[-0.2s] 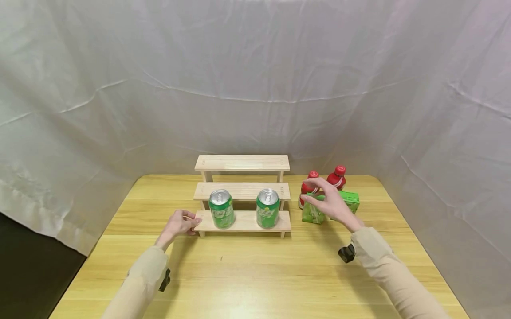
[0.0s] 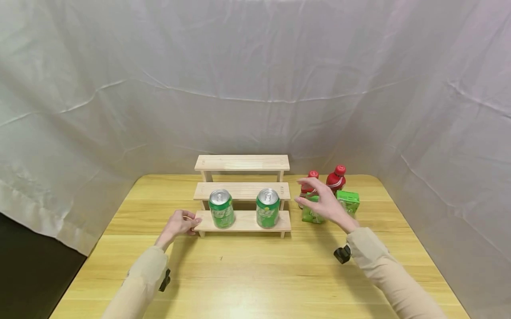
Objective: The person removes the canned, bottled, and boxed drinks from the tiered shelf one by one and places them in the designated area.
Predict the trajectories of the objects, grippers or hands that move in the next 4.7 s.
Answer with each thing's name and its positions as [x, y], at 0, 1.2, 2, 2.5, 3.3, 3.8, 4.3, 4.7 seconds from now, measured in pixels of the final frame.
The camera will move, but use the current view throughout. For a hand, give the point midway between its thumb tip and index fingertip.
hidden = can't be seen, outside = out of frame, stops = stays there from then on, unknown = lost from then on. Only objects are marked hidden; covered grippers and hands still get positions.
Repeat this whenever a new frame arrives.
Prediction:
green Sprite can: [267, 209] [267, 209] [267, 209] [267, 209] [271, 209] [302, 212] [340, 219] [350, 223]
right hand: [298, 190] [265, 192] [263, 193] [264, 196] [268, 201] [301, 205] [338, 211] [349, 215]

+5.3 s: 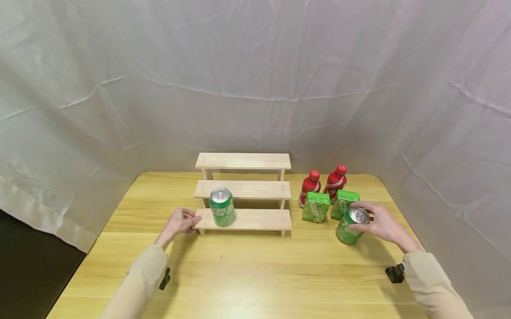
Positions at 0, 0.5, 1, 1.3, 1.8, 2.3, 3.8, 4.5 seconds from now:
right hand: [352, 216] [343, 204] [305, 201] [280, 196] [264, 192] [247, 193] [220, 200] [228, 205]

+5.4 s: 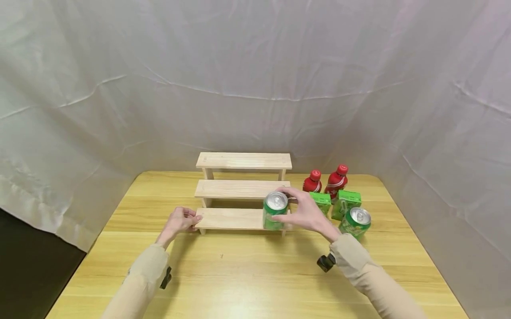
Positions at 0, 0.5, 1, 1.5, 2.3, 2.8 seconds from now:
green Sprite can: [275, 211] [295, 213] [292, 215] [293, 214] [312, 214] [316, 220]
right hand: [274, 205] [295, 207] [292, 210] [293, 209] [315, 207] [318, 212]

